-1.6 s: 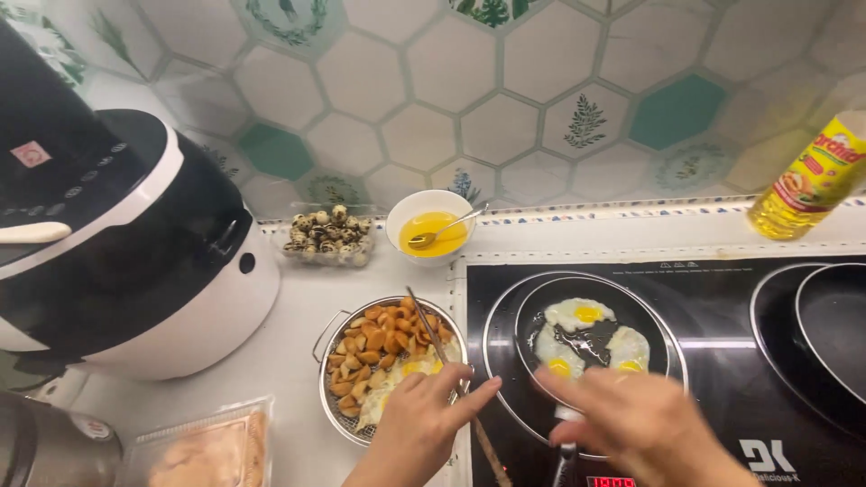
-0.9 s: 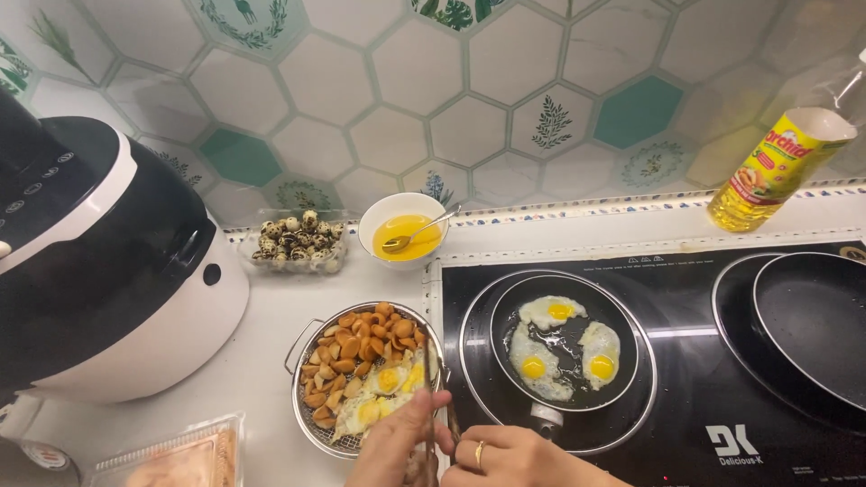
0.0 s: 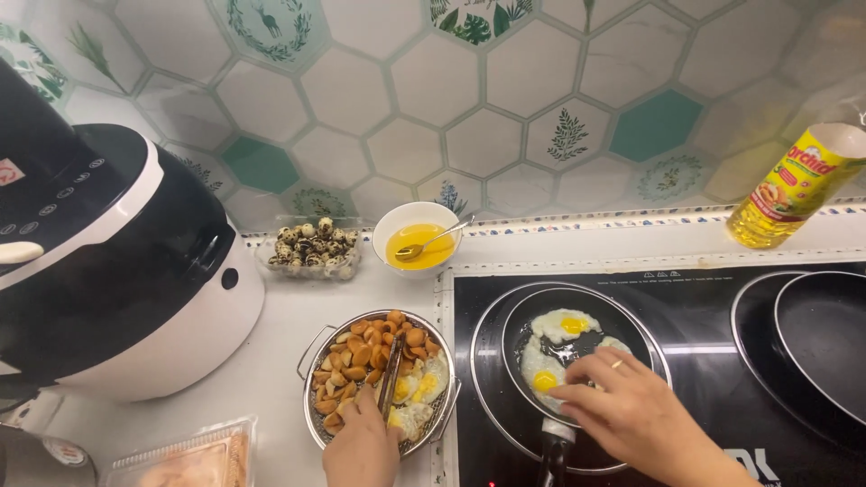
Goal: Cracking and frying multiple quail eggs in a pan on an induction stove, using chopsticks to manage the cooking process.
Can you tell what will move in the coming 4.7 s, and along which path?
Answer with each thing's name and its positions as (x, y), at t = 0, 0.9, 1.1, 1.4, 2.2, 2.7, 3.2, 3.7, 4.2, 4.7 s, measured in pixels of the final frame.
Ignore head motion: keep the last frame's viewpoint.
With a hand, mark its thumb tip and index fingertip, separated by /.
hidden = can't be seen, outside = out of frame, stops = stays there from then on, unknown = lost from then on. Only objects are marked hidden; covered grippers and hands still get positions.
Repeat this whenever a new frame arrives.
wooden chopstick: (387, 392) (415, 352) stops
wooden chopstick: (383, 392) (410, 353) stops
white bowl of yellow liquid: (417, 238) (420, 234) (433, 232) (483, 232) (539, 268) (490, 252) (487, 257) (499, 264) (484, 250) (427, 240)
metal spoon: (432, 241) (434, 236) (447, 234) (503, 234) (572, 279) (636, 305) (649, 313) (634, 272) (516, 259) (445, 242)
left hand: (400, 431)/(363, 392) (402, 266)/(400, 268) (408, 267)/(408, 267) (451, 267)/(449, 268) (500, 300)/(509, 295) (459, 282)/(460, 284) (455, 287)/(457, 282) (464, 295)/(470, 290) (455, 278)/(453, 282) (406, 270)/(403, 268)
right hand: (561, 405)/(558, 394) (639, 342)/(627, 332) (634, 327)/(622, 318) (581, 295)/(592, 253) (644, 261)/(622, 260) (718, 288)/(693, 287) (726, 303)/(698, 301) (719, 252)/(698, 258) (567, 233)/(553, 234) outside/(636, 461)

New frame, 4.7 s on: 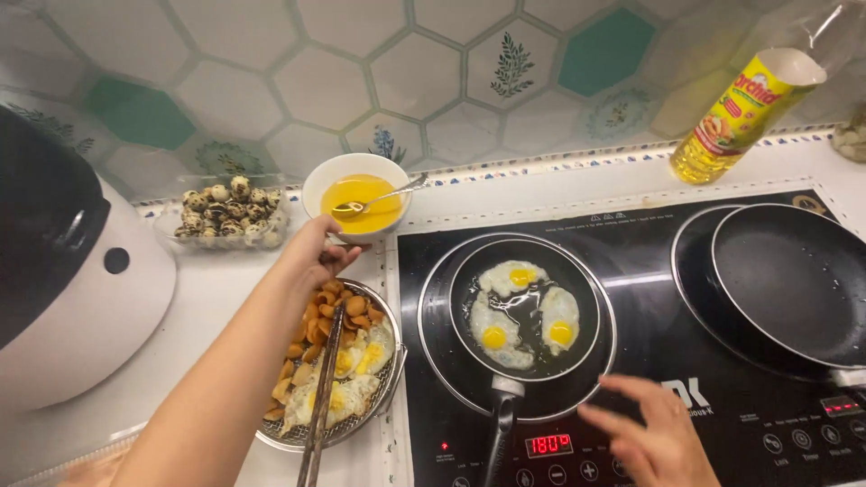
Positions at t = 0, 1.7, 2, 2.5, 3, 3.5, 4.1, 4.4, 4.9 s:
wooden chopstick: (325, 392) (483, 250) (574, 252) (564, 284) (640, 269) (671, 282) (631, 298) (618, 290) (606, 287)
wooden chopstick: (318, 392) (478, 246) (569, 248) (564, 281) (640, 264) (668, 276) (632, 293) (618, 284) (603, 280)
fried quail egg: (514, 277) (514, 277) (514, 277) (507, 278) (511, 281) (511, 281) (497, 295) (496, 296) (498, 303)
fried quail egg: (559, 322) (559, 322) (559, 322) (559, 322) (559, 322) (552, 343) stops
left hand: (336, 234)/(335, 231) (289, 430)/(288, 420) (371, 417)/(370, 404) (371, 429)/(371, 421) (372, 430)/(373, 422) (387, 430)/(388, 423) (404, 429)/(401, 422) (408, 428)/(408, 419) (413, 430)/(413, 420)
right hand: (620, 447)/(584, 413) (453, 271)/(448, 276) (573, 251)/(573, 239) (535, 282)/(532, 292) (597, 265)/(600, 276) (630, 267)/(628, 278) (598, 283)/(592, 291) (588, 277)/(584, 283) (578, 268)/(571, 279)

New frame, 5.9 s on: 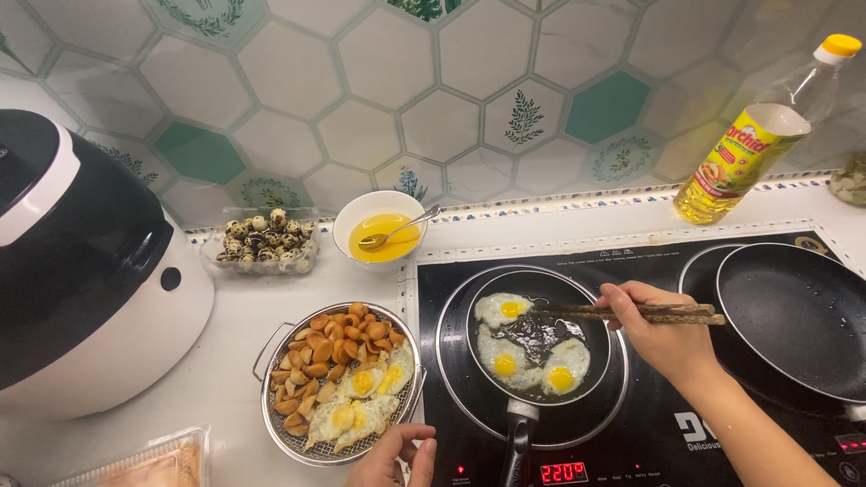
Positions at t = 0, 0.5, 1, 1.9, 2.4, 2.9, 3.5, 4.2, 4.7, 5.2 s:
wooden chopstick: (622, 315) (646, 315) (372, 384) (385, 378) stops
wooden chopstick: (620, 310) (643, 310) (368, 385) (380, 379) stops
speckled quail egg: hidden (369, 445) (338, 388) (546, 302) (557, 289) (559, 293) (554, 304) (558, 302) (565, 292) (566, 288)
left hand: (434, 443)/(435, 437) (385, 461)/(382, 434) (348, 397)/(340, 367) (551, 307)/(545, 288) (570, 298)/(550, 280) (566, 299)/(548, 284) (553, 312)/(547, 294) (557, 304)/(551, 293) (554, 306)/(563, 292) (565, 288)/(586, 284)
right hand: (609, 291)/(600, 308) (625, 288)/(614, 300) (387, 458)/(383, 421) (567, 332)/(567, 321) (575, 295)/(568, 286) (570, 294)/(566, 289) (573, 293)/(574, 294) (570, 293)/(574, 295) (585, 292)/(586, 291) (596, 288)/(600, 285)

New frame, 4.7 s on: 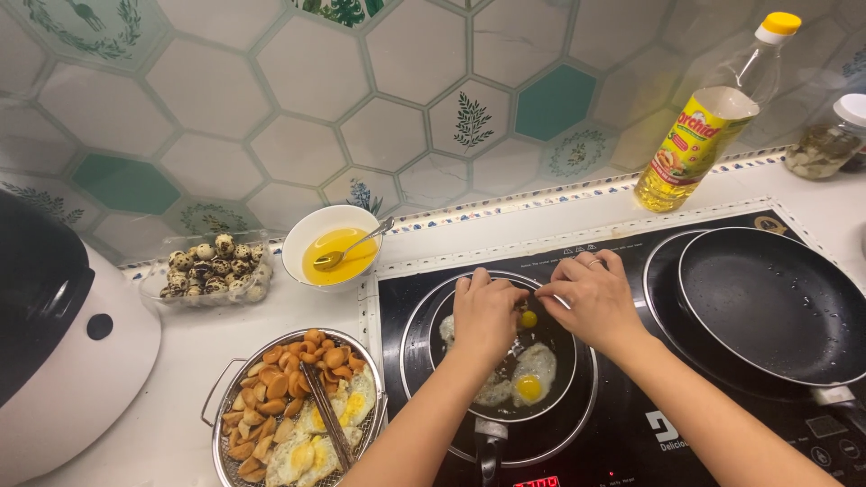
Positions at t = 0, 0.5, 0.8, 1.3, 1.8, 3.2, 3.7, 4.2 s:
wooden chopstick: (332, 419) (332, 419) (332, 419) (332, 419) (332, 419) (524, 317) (609, 318) (586, 327)
wooden chopstick: (326, 421) (326, 421) (326, 421) (326, 421) (326, 421) (523, 312) (608, 311) (583, 322)
left hand: (515, 314)/(523, 298) (523, 296)/(543, 290) (521, 291)/(548, 289) (529, 298)/(529, 282) (544, 291)/(537, 292) unknown
right hand: (545, 296)/(546, 294) (555, 293)/(559, 289) (558, 289)/(565, 285) (560, 289)/(563, 287) (550, 295)/(543, 298) (469, 316)/(456, 327) (589, 294)/(570, 305) (556, 299)/(548, 321)

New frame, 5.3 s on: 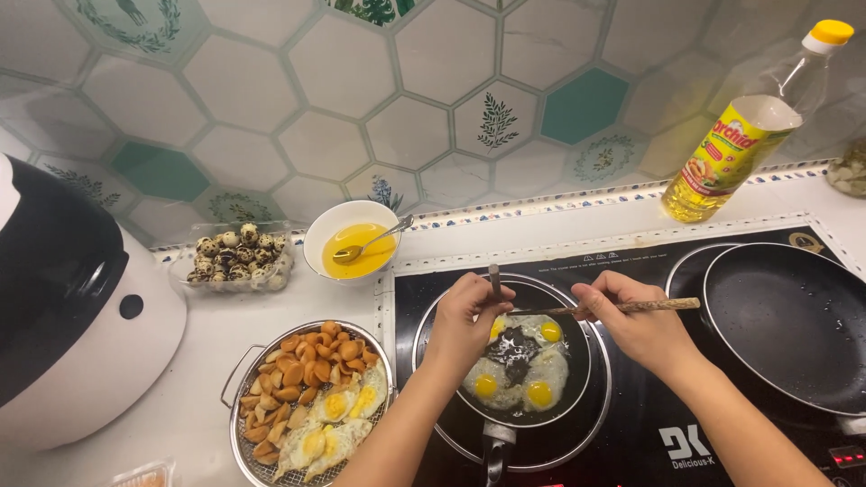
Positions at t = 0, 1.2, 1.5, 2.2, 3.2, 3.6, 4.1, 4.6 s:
wooden chopstick: (606, 308) (613, 314) (606, 316) (610, 311) (627, 313) (643, 334) (671, 375) (681, 375)
wooden chopstick: (495, 292) (486, 297) (488, 297) (474, 287) (505, 291) (502, 277) (564, 307) (660, 353)
fried quail egg: (498, 326) (491, 324) (491, 324) (486, 322) hidden hidden hidden (479, 338)
left hand: (508, 302)/(513, 297) (498, 304)/(504, 304) (498, 306)/(504, 305) (488, 301)/(495, 295) (517, 302)/(523, 296) (515, 289)/(522, 286) (503, 332)/(532, 302) outside
right hand: (575, 284)/(580, 309) (584, 290)/(590, 314) (577, 292)/(584, 316) (588, 290)/(587, 313) (604, 290)/(605, 316) (618, 311)/(618, 334) (614, 359)/(620, 309) (635, 343)/(623, 339)

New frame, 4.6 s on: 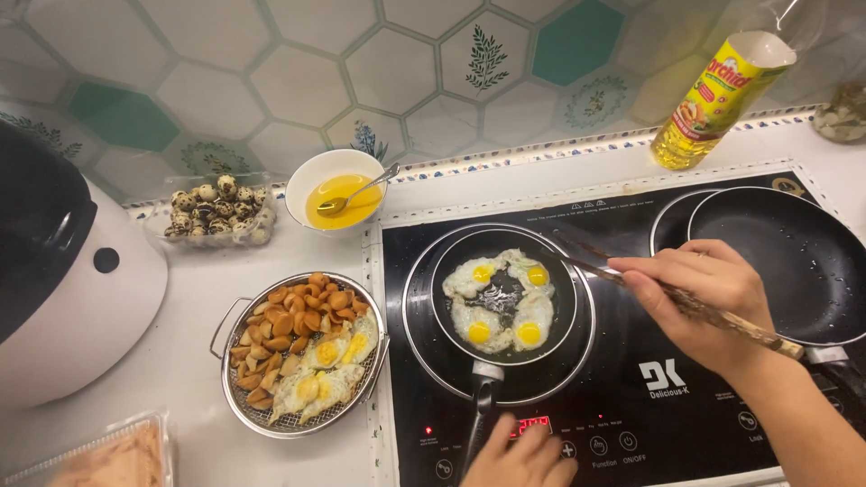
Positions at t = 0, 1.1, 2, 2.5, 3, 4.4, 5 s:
wooden chopstick: (670, 300) (657, 300) (647, 277) (648, 309) (641, 320) (616, 275) (610, 263)
wooden chopstick: (649, 283) (646, 287) (514, 239) (533, 248) (539, 243) (473, 235) (450, 223)
fried quail egg: (475, 276) (475, 276) (475, 276) (475, 276) (475, 276) (489, 260) (475, 256)
left hand: (564, 463)/(563, 453) (545, 471)/(534, 479) (514, 270)/(522, 265) (531, 268)/(542, 266) (531, 266)/(547, 262) (487, 250)/(492, 243) (470, 239)/(476, 232)
right hand: (626, 274)/(613, 270) (608, 276)/(599, 285) (606, 268)/(609, 282) (608, 288)/(612, 310) (608, 303)/(609, 321) (587, 253)/(582, 274) (578, 241)/(576, 249)

